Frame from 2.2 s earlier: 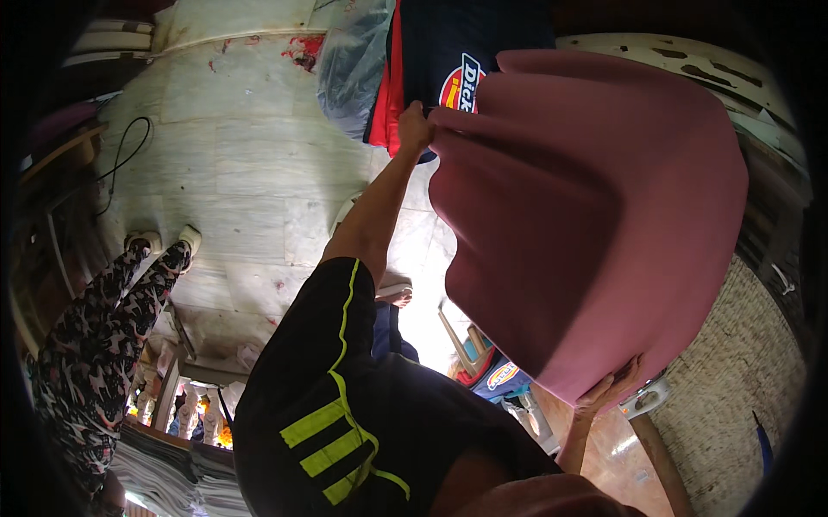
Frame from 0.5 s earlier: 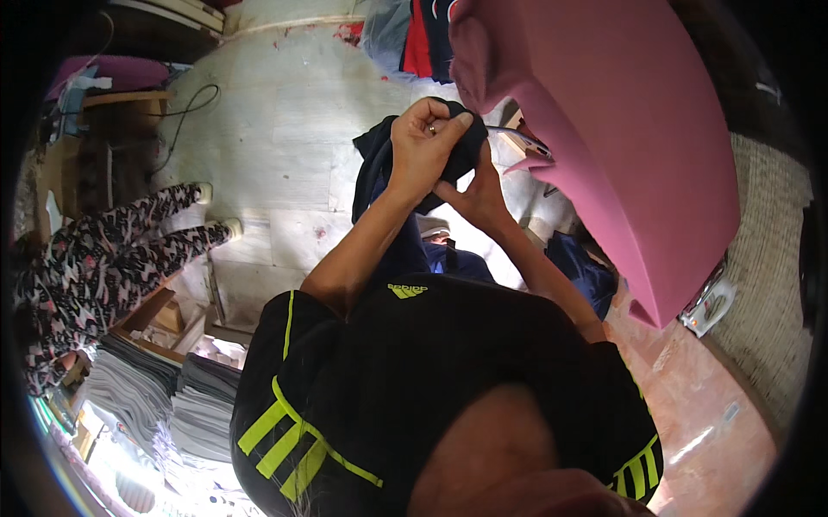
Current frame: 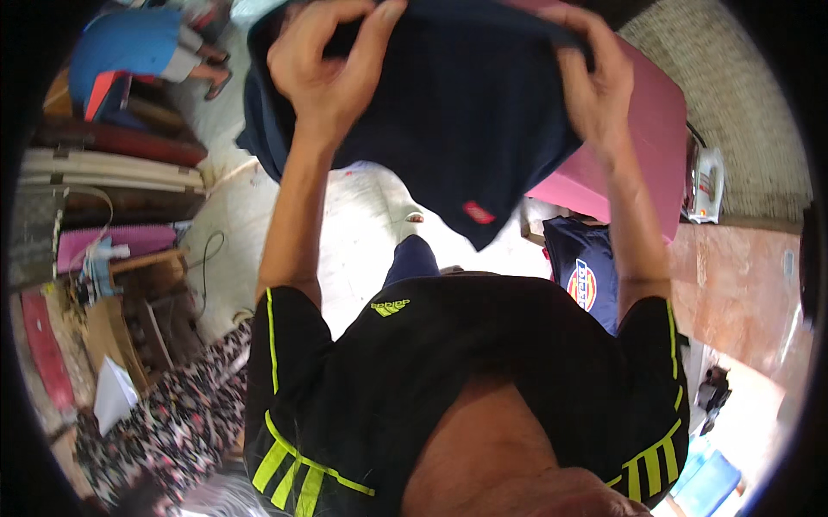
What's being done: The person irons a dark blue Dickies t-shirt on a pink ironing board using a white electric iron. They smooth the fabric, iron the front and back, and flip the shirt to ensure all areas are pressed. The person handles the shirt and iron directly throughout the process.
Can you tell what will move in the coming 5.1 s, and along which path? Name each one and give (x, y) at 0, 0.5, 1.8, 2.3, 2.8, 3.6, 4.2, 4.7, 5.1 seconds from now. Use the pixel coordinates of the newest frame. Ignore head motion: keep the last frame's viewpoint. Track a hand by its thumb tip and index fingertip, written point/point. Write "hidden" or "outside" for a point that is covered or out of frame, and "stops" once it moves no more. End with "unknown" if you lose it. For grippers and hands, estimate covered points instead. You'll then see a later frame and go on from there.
dark blue Dickies t-shirt: (446, 110) (454, 69) (495, 31) (225, 119) (225, 274) (423, 247) (193, 147) (539, 64) (543, 100)
left hand: (390, 10)/(368, 8) (406, 99)/(406, 82) (327, 112)/(321, 92) unknown
right hand: (561, 42)/(552, 17) (547, 140)/(548, 119) unknown

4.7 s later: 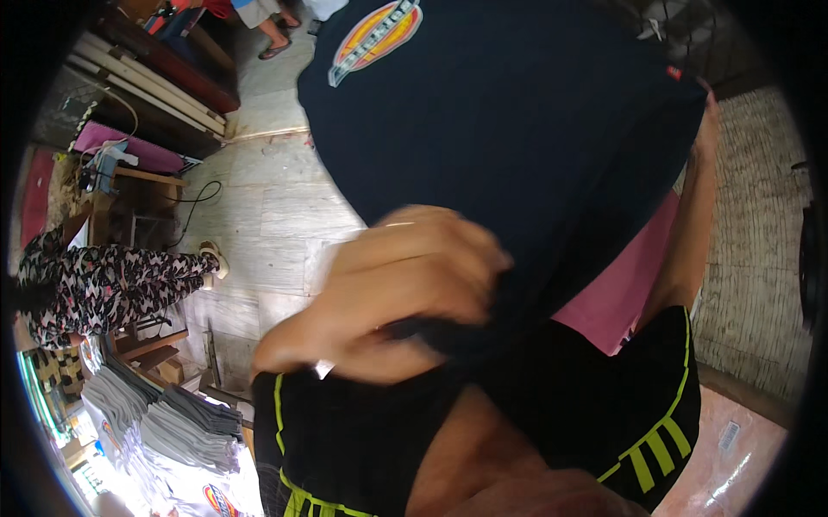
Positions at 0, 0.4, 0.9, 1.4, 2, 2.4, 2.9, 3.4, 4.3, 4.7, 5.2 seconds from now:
dark blue Dickies t-shirt: (505, 136) (520, 177) (557, 197) (547, 195) (528, 195) (530, 194) (538, 188) (531, 169) (531, 165) (555, 174) (559, 189)
left hand: (459, 334)/(469, 314) (528, 307)/(552, 289) (582, 352)/(616, 330) (577, 302)/(600, 264) (465, 187)/(448, 187) (472, 204)/(465, 196) (442, 201)/(426, 187) (365, 80)/(359, 70) (456, 20)/(441, 18) (538, 70)/(541, 49) (585, 277)/(620, 257)
right hand: (695, 84)/(687, 72) (667, 134)/(658, 127) (697, 156)/(710, 150) (636, 206)/(650, 188) (635, 243)/(654, 230) (624, 253)/(645, 239) (618, 280)/(638, 266) (623, 288)/(643, 272) (616, 295)/(640, 282) (622, 286)/(649, 277) (666, 198)/(686, 200)

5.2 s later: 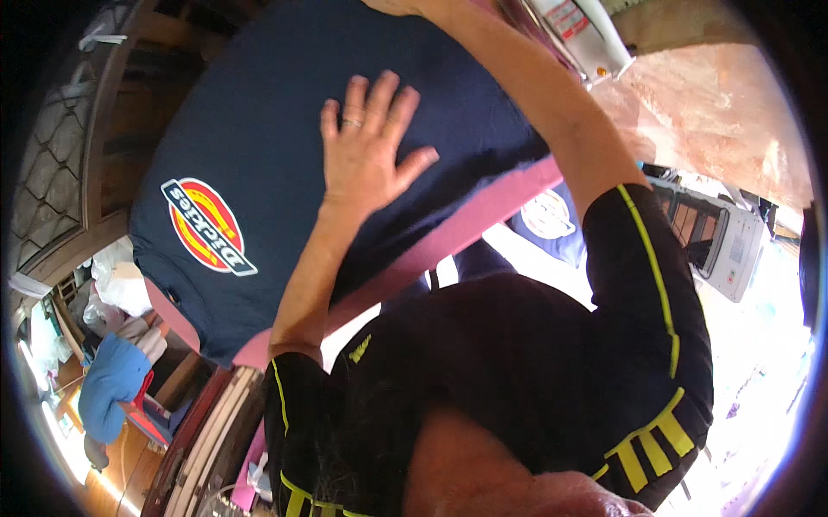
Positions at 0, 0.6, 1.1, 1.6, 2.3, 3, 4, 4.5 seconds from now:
dark blue Dickies t-shirt: (310, 174) (295, 183) (290, 189) (303, 241) (313, 214) (310, 222) (309, 163) (312, 150)
left hand: (430, 150)/(414, 91) (468, 211)/(459, 169) (408, 265)/(391, 245) (326, 304)/(317, 303) (316, 313)/(312, 305) (304, 317)/(298, 309) (213, 83)/(207, 77) (218, 71)/(214, 68)
right hand: outside (477, 119)/(461, 76) (459, 109)/(440, 69) (425, 210)/(399, 181) (536, 119)/(544, 105) (536, 73)/(543, 67) (536, 121)/(543, 95) (549, 128)/(561, 104)

